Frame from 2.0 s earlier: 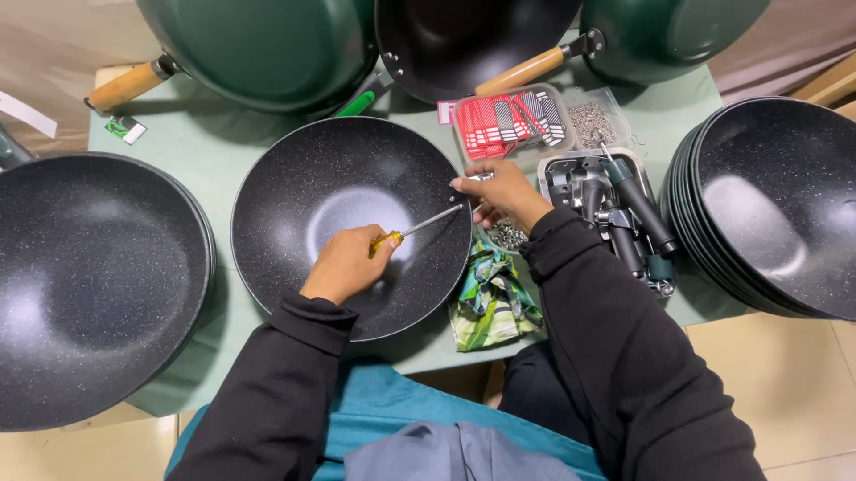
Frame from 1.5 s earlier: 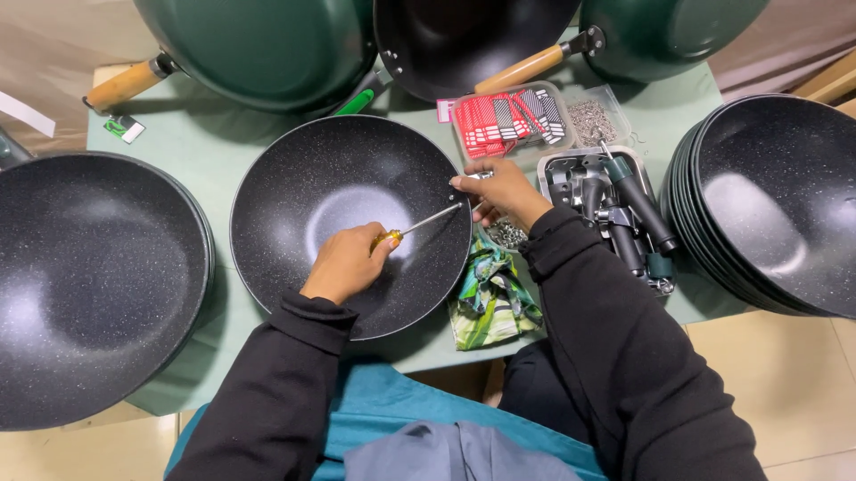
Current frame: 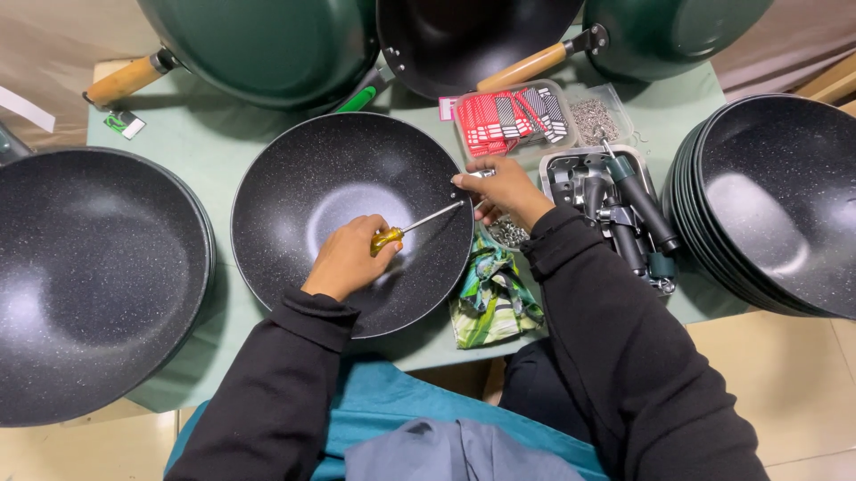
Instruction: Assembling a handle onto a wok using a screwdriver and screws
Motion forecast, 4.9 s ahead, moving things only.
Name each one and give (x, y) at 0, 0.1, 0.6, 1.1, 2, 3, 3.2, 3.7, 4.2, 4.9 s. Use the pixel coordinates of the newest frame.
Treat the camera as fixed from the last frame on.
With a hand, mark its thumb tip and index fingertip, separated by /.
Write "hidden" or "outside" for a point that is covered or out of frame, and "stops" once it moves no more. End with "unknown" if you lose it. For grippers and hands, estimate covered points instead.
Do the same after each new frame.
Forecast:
right hand: (456, 179)/(469, 169) (456, 179)/(469, 169) (457, 179)/(470, 169) (456, 178)/(470, 169) (455, 179)/(469, 170) (456, 179)/(470, 170) (456, 179)/(470, 170) (456, 180)/(469, 170) (456, 179)/(470, 169) (472, 173)/(487, 158)

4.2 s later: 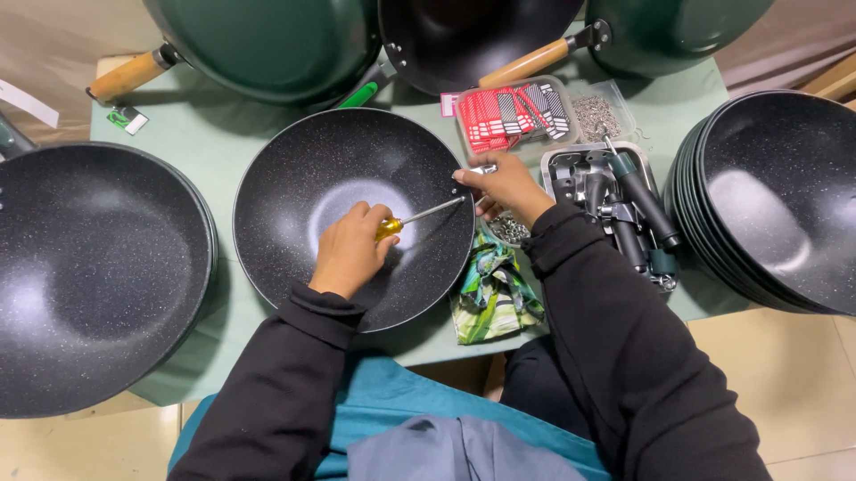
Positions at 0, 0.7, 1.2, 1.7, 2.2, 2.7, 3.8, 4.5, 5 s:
yellow-handled screwdriver: (403, 222) (412, 237) (456, 233) (618, 255) (631, 255) (638, 241) stops
left hand: (393, 242)/(388, 220) (396, 235)/(384, 226) (415, 223)/(416, 208) (544, 241)/(537, 215) (592, 280)/(580, 240) (575, 274)/(571, 243) (562, 249)/(551, 224) stops
right hand: (458, 175)/(471, 165) (473, 169)/(488, 154) (528, 170)/(524, 154) (561, 214)/(559, 197) (572, 229)/(577, 219) (589, 213)/(586, 204) (562, 215)/(560, 210) (566, 203)/(568, 192) (596, 188)/(589, 183)

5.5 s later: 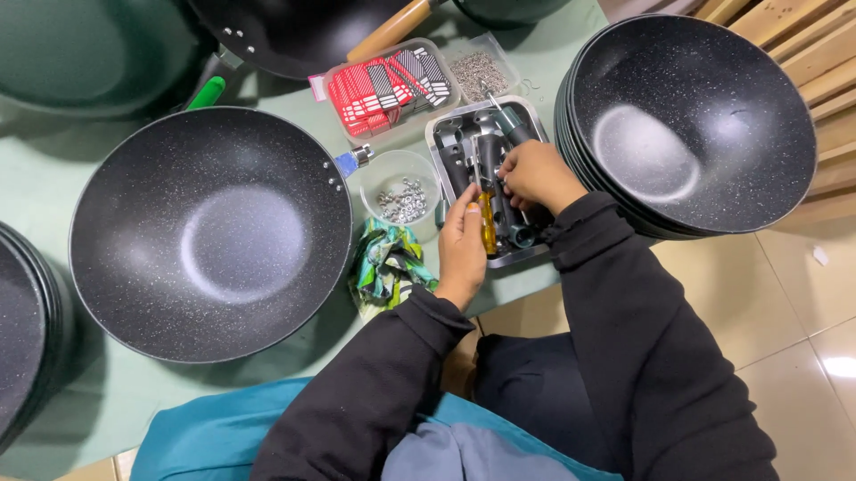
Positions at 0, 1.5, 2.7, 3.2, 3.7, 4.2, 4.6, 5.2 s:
black tubular wok handle: (491, 167) (492, 167) (431, 165) (370, 196) (324, 202) (277, 205) (282, 198) (303, 197)
left hand: (472, 209)/(473, 183) (493, 181)/(506, 178) (404, 150)/(394, 134) (359, 203)/(341, 176) (318, 212)/(294, 192) (260, 197)/(249, 189) (261, 198)/(256, 173) (310, 210)/(283, 188)
right hand: (506, 179)/(499, 183) (515, 179)/(530, 161) (449, 195)/(443, 163) (373, 216)/(373, 187) (354, 206)/(329, 180) (339, 214)/(302, 186) (337, 214)/(314, 189) (342, 204)/(319, 179)

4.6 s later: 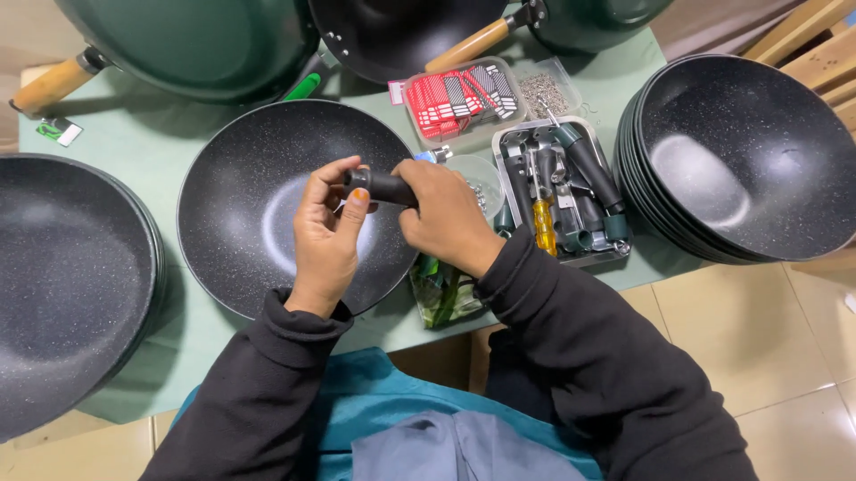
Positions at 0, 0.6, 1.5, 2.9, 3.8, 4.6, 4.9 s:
black speckled wok: (300, 212) (300, 212) (300, 212) (301, 215) (290, 221) stops
black tubular wok handle: (388, 187) (401, 189) (390, 191) (488, 139) (478, 157) (453, 195) (445, 197)
left hand: (363, 186)/(358, 164) (400, 201)/(376, 180) (369, 184)/(357, 180) (431, 204)/(434, 192) (420, 226)/(427, 176) (417, 237)/(408, 223) (419, 240)/(409, 215)
right hand: (412, 209)/(394, 185) (412, 202)/(397, 176) (404, 208)/(389, 180) (480, 156)/(482, 133) (490, 173)/(474, 149) (441, 220)/(444, 194) (432, 220)/(436, 198)

